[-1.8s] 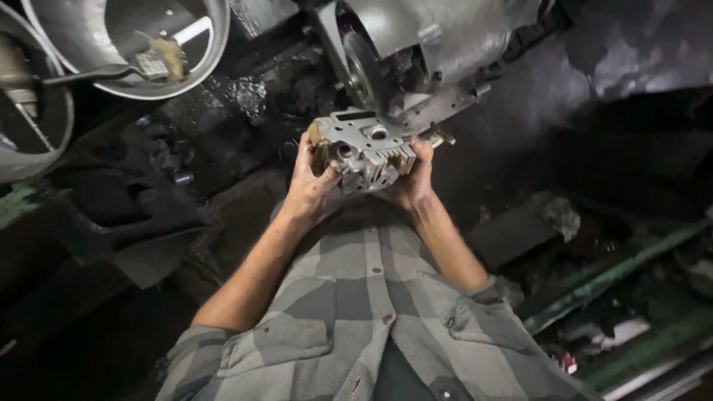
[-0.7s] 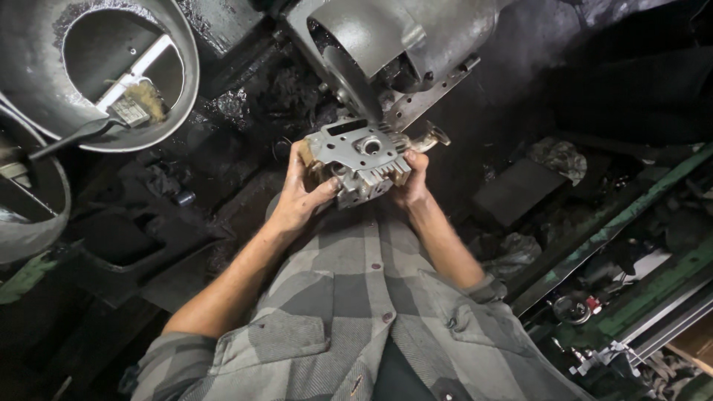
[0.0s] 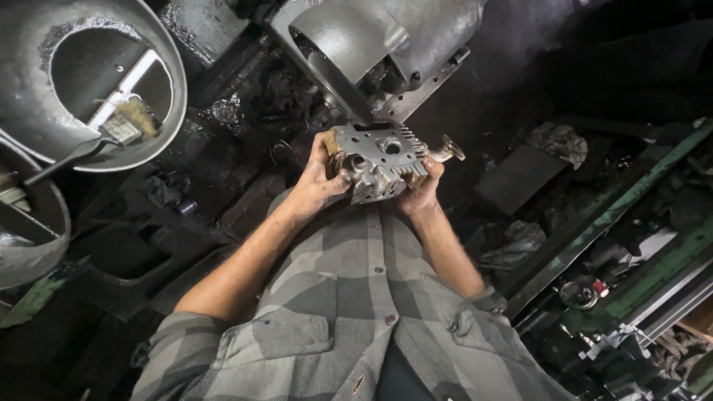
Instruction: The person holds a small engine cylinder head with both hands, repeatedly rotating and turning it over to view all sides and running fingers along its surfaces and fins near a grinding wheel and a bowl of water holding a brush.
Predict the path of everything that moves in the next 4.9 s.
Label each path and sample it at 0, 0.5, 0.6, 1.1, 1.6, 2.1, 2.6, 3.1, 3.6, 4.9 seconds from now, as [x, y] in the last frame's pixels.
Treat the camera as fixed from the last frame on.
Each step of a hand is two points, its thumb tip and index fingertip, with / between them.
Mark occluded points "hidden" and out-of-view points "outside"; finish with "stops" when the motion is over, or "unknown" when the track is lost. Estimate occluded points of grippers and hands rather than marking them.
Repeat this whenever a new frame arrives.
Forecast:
finned metal engine cylinder head: [375, 159] [387, 156] [382, 156] [357, 158] [375, 156] [465, 199] [466, 192] [498, 167] [453, 153] [358, 156]
left hand: [349, 178]/[342, 133] [360, 161]/[356, 120] [360, 164]/[355, 123] [335, 178]/[321, 141] [356, 176]/[346, 132] [426, 190]/[441, 162] [444, 154]/[441, 148] [414, 150]/[397, 123] [431, 172]/[428, 144] [357, 166]/[325, 149]
right hand: [429, 154]/[393, 134] [438, 152]/[403, 131] [435, 153]/[400, 132] [409, 149]/[374, 128] [429, 154]/[396, 129] [515, 217]/[492, 149] [502, 215]/[490, 151] [552, 179]/[521, 117] [504, 170]/[506, 103] [380, 127]/[370, 129]

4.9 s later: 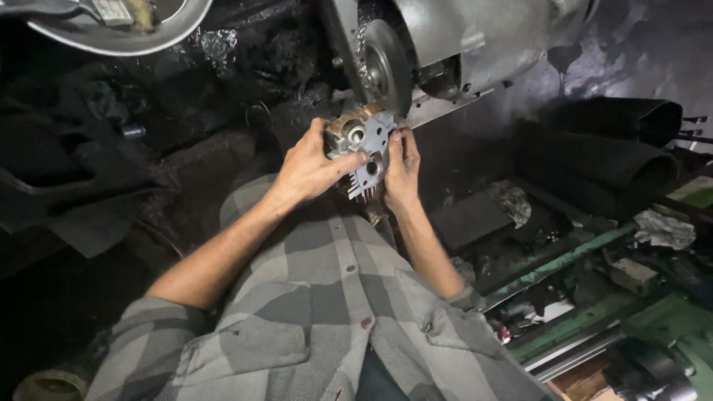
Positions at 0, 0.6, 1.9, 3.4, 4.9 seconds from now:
finned metal engine cylinder head: [363, 150] [372, 146] [364, 136] [363, 124] [387, 154]
left hand: [362, 160]/[331, 131] [372, 154]/[340, 126] [369, 153]/[350, 108] [372, 136]/[353, 96] [384, 187]/[369, 120]
right hand: [395, 131]/[383, 128] [408, 131]/[397, 129] [379, 143]/[386, 112] [376, 129]/[384, 103] [399, 184]/[411, 133]

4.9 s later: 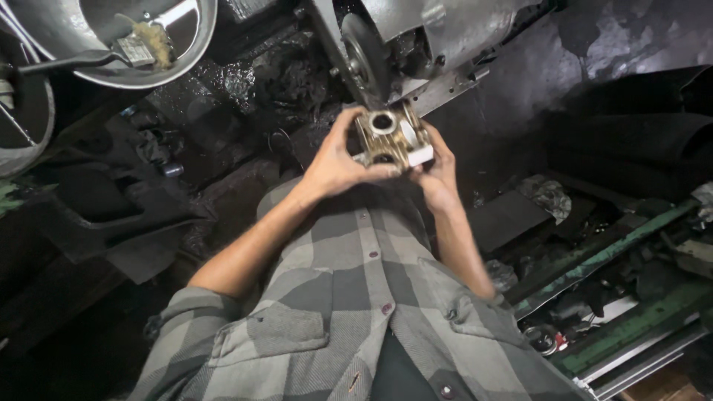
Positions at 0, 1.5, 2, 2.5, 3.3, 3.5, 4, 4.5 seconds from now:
finned metal engine cylinder head: [391, 140] [365, 152] [366, 127] [385, 127] [383, 125] [383, 137] [386, 124] [364, 113]
left hand: [390, 171]/[369, 111] [349, 187]/[333, 102] [350, 138]/[337, 97] [376, 126]/[368, 97] [377, 139]/[361, 101] [372, 173]/[356, 110] [376, 124]/[363, 99] [356, 118]/[341, 90]
right hand: [407, 169]/[413, 119] [378, 192]/[386, 129] [365, 155]/[393, 98] [386, 144]/[408, 107] [390, 152]/[405, 103] [399, 181]/[408, 115] [387, 138]/[412, 98] [371, 135]/[390, 85]

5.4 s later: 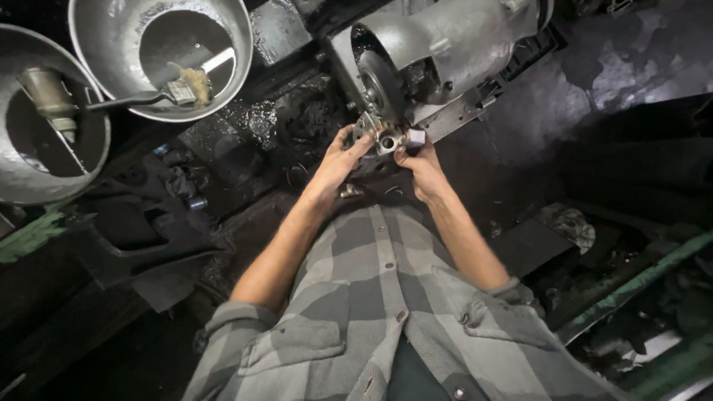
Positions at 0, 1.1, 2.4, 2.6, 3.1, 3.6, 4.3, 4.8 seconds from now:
finned metal engine cylinder head: [385, 143] [371, 142] [432, 148] [432, 147] [420, 150] [410, 153] [361, 147] [374, 143]
left hand: [374, 134]/[362, 121] [359, 124]/[351, 123] [406, 133]/[444, 143] [404, 136]/[444, 146] [397, 132]/[438, 144] [393, 150]/[409, 131] [379, 168]/[332, 139] [393, 159]/[355, 125]
right hand: [387, 149]/[399, 117] [376, 141]/[384, 123] [404, 150]/[459, 134] [407, 149]/[459, 134] [402, 149]/[448, 135] [405, 163]/[439, 142] [397, 129]/[365, 129] [410, 133]/[389, 125]

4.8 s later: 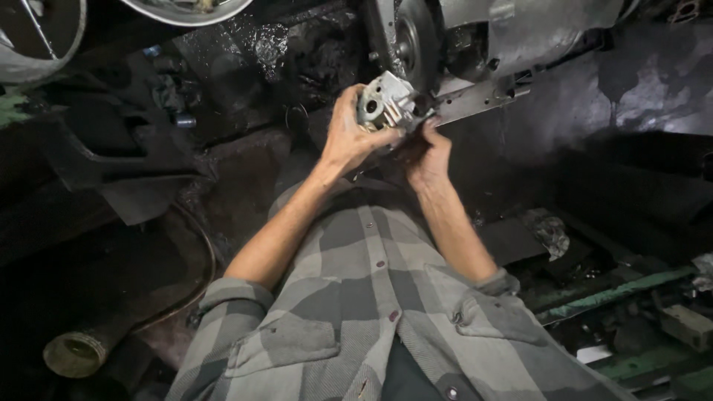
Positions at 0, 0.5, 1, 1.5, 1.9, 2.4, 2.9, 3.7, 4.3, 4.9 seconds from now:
finned metal engine cylinder head: [387, 107] [435, 160] [420, 127] [429, 126] [411, 137] [394, 119] [396, 117] [403, 124] [426, 150] [424, 161]
left hand: [403, 130]/[372, 81] [406, 198]/[424, 122] [417, 147]/[401, 96] [420, 156]/[410, 94] [397, 176]/[392, 112] [398, 131]/[380, 101] [398, 131]/[384, 97] [401, 142]/[384, 95] [394, 190]/[401, 113] [369, 164]/[380, 154]
right hand: [429, 105]/[408, 91] [454, 203]/[469, 149] [442, 129]/[454, 106] [452, 142]/[466, 98] [425, 163]/[438, 116] [411, 128]/[425, 88] [408, 128]/[424, 90] [417, 140]/[432, 107] [462, 205]/[452, 128] [529, 177]/[465, 135]

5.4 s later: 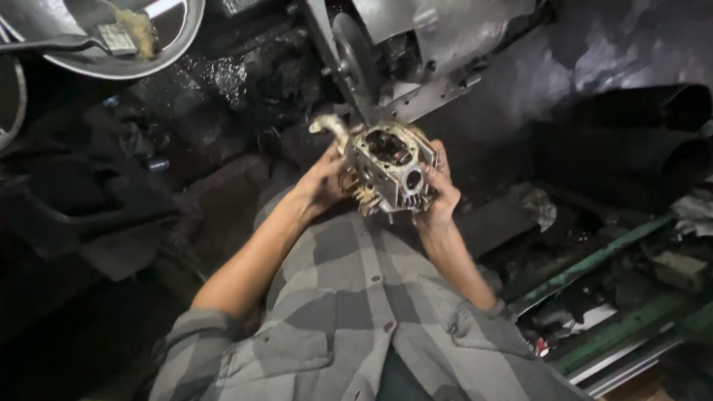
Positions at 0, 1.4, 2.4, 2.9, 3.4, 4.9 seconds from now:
finned metal engine cylinder head: [388, 166] [361, 141] [344, 144] [358, 141] [364, 141] [337, 118]
left hand: [341, 151]/[370, 123] [332, 87]/[365, 97] [314, 127]/[318, 89] [335, 113]/[343, 89] [346, 112]/[353, 93] [317, 108]/[290, 86]
right hand: [429, 168]/[422, 149] [434, 125]/[391, 110] [381, 131]/[367, 109] [391, 129]/[385, 110] [403, 132]/[394, 114] [362, 111]/[362, 85]

